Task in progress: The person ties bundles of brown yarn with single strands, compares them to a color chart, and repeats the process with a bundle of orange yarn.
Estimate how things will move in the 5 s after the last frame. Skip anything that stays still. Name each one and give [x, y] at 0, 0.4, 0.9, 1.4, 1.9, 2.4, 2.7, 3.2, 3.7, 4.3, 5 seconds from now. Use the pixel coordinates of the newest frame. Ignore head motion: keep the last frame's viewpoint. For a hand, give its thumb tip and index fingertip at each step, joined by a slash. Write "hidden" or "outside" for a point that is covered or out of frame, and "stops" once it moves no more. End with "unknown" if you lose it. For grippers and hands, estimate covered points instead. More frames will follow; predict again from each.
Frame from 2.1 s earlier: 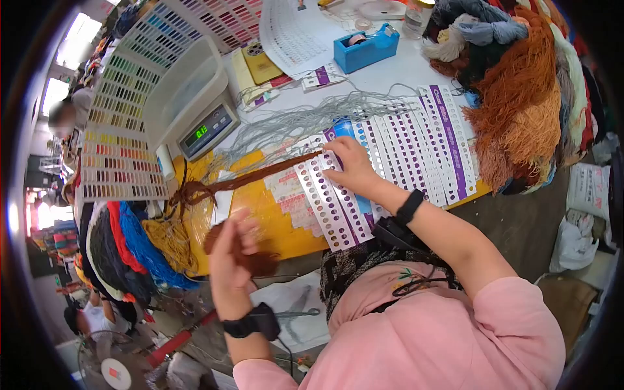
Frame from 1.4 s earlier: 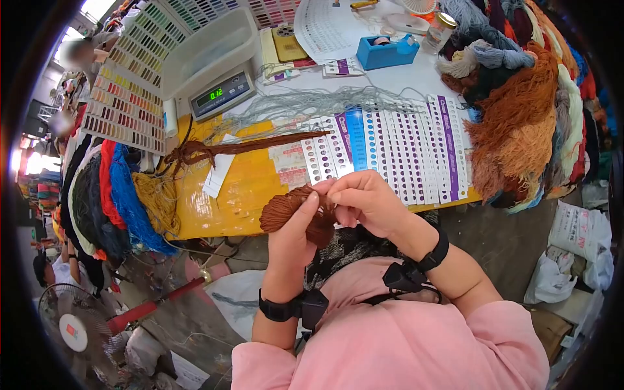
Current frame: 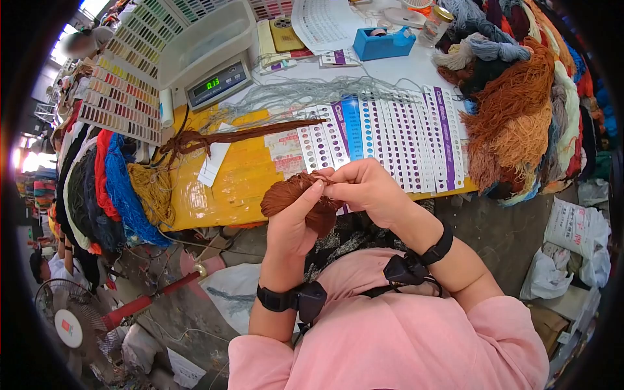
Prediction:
brown yarn skein: [298, 202] [299, 202] [298, 200] [298, 199] [295, 200] [258, 208] [225, 238] [322, 140] [316, 145] [333, 136] [338, 142]
bunch of brown yarn strands: hidden hidden hidden hidden hidden [386, 137] [474, 101] [422, 93] [417, 95] [412, 97] [410, 104]
blue and white punched card: [358, 129] [358, 129] [358, 129] [358, 129] [358, 129] [358, 129] [358, 129] [362, 135] [360, 143] [368, 139] [377, 138]
left hand: [317, 183]/[324, 170] [290, 175]/[318, 167] [303, 176]/[318, 165] [301, 175]/[320, 164] [291, 180]/[305, 178] [192, 192]/[192, 191] [165, 224]/[165, 216] [343, 105]/[343, 107] [339, 128]/[333, 134] [356, 107]/[356, 110] [363, 119]/[360, 118]
right hand: [328, 191]/[322, 189] [338, 178]/[333, 177] [327, 182]/[322, 187] [323, 182]/[320, 183] [328, 179]/[323, 177] [469, 97]/[460, 100] [569, 79]/[566, 77] [375, 111]/[381, 109] [371, 124]/[375, 115] [360, 129]/[364, 108] [372, 115]/[369, 106]

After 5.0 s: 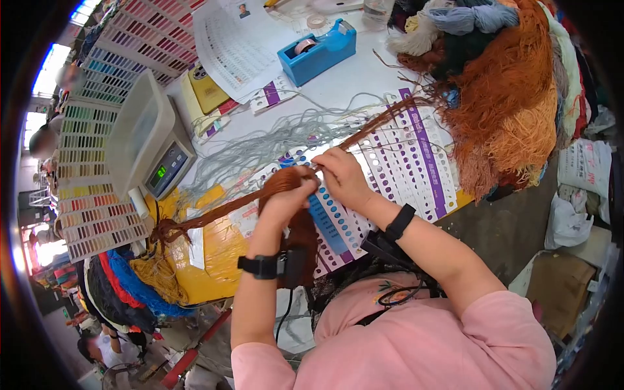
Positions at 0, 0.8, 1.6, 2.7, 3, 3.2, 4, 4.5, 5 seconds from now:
brown yarn skein: [294, 216] [242, 298] [268, 322] [282, 319] [281, 318] [282, 319] [287, 317] [287, 315] [282, 315]
bunch of brown yarn strands: [371, 127] [230, 205] stops
blue and white punched card: [330, 216] [302, 249] stops
left hand: [314, 179]/[313, 174] [218, 279]/[247, 259] [271, 303]/[280, 289] [262, 305]/[289, 274] [257, 302]/[288, 276] [258, 301]/[288, 276] [260, 303]/[296, 273] [258, 301]/[292, 277] [282, 305]/[283, 281]
right hand: [323, 169]/[317, 161] [302, 215]/[301, 203] [293, 305]/[289, 306] [289, 300]/[285, 301] [294, 298]/[286, 296] [297, 296]/[288, 295] [299, 303]/[295, 300] [300, 299]/[295, 299] [297, 298]/[287, 298]

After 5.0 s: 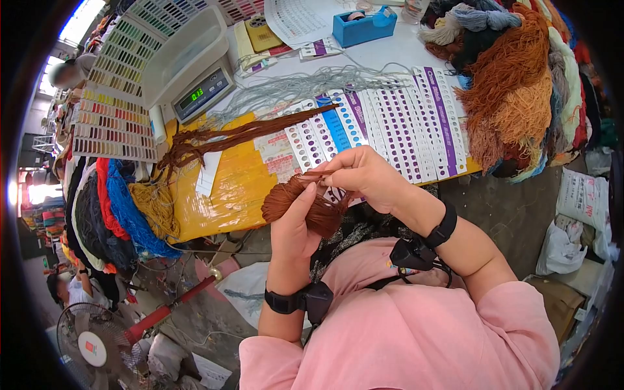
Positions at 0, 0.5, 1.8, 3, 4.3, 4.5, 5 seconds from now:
brown yarn skein: [304, 203] [298, 205] [241, 240] [234, 206] [334, 131] [332, 126] [218, 184]
bunch of brown yarn strands: hidden hidden [461, 55] [471, 38] [408, 76] [408, 81] [260, 121]
purple and white punched card: hidden [369, 128] [369, 128] [369, 128] [384, 117] [381, 123] [378, 134]
left hand: [309, 187]/[314, 167] [305, 186]/[311, 170] [176, 214]/[190, 202] [204, 169]/[211, 162] [336, 91]/[340, 91] [340, 88]/[348, 87] [167, 113]/[172, 115]
right hand: [328, 178]/[316, 180] [323, 182]/[311, 181] [488, 17]/[483, 17] [503, 4]/[498, 4] [365, 106]/[367, 92] [369, 101]/[368, 93] [359, 109]/[362, 91]

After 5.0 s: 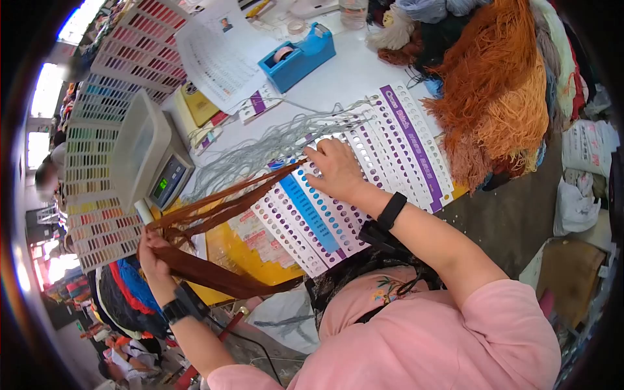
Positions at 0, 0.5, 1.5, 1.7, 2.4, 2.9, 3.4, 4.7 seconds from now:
brown yarn skein: [210, 273] [249, 294] [261, 321] [262, 322] [273, 323] [274, 321] [275, 316] [269, 237]
bunch of brown yarn strands: [229, 192] [225, 204] stops
purple and white punched card: [335, 205] [307, 231] [307, 231] [307, 231] hidden hidden hidden hidden
left hand: [142, 228]/[147, 227] [225, 274]/[252, 252] [263, 303]/[273, 290] [263, 303]/[273, 292] [250, 314]/[269, 281] [242, 311]/[271, 280] [250, 305]/[276, 284] [250, 187]/[259, 179]
right hand: [311, 175]/[310, 152] [288, 237]/[285, 231] [282, 305]/[283, 312] [282, 304]/[283, 313] [279, 303]/[287, 310] [283, 302]/[288, 306] [290, 304]/[290, 303] [339, 136]/[338, 137]

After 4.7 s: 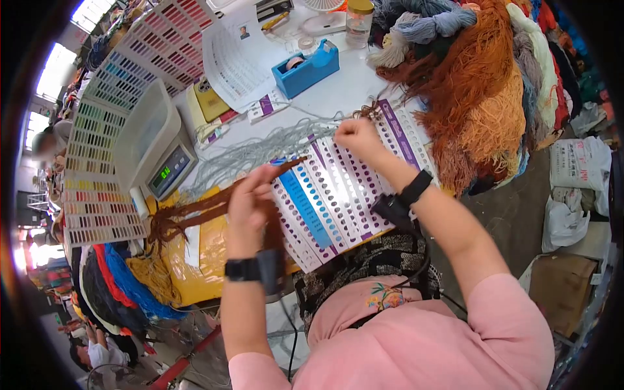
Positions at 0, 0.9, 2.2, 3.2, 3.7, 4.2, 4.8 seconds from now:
brown yarn skein: [267, 224] [303, 181] [308, 198] [225, 288] [255, 290] [268, 284] [275, 280]
bunch of brown yarn strands: [390, 97] [379, 112] [375, 119] [233, 176] stops
left hand: [255, 174]/[264, 168] [319, 152]/[321, 152] [323, 158]/[327, 151] [186, 264]/[195, 256] [238, 274]/[258, 260] [255, 265]/[283, 245] [266, 258]/[290, 234]
right hand: [339, 135]/[338, 137] [327, 162]/[328, 147] [342, 147]/[338, 140] [370, 160]/[363, 138] [387, 147]/[394, 129] [292, 264]/[291, 267] [290, 263]/[288, 265]

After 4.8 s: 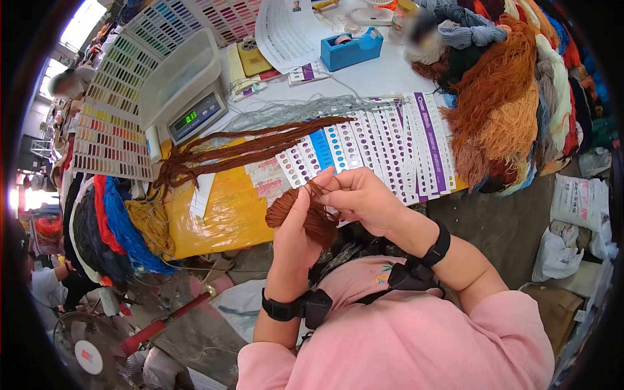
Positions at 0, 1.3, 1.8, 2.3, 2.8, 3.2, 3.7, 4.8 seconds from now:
brown yarn skein: [304, 214] [309, 217] [306, 220] [298, 219] [295, 219] [277, 232] [222, 229] [344, 141]
bunch of brown yarn strands: hidden hidden hidden hidden hidden [341, 210] [477, 84] [425, 106]
purple and white punched card: hidden hidden hidden hidden hidden hidden [390, 152] [396, 131]
left hand: [302, 188]/[328, 171] [287, 190]/[324, 170] [281, 191]/[326, 175] [303, 198]/[316, 187] [285, 196]/[300, 200] [251, 204]/[253, 210] [186, 187]/[192, 176] [361, 115]/[361, 116]
right hand: [324, 198]/[322, 199] [321, 192]/[319, 198] [321, 205]/[323, 211] [328, 198]/[319, 200] [322, 200]/[319, 202] [379, 192]/[373, 193] [508, 75]/[501, 74] [372, 126]/[375, 112]

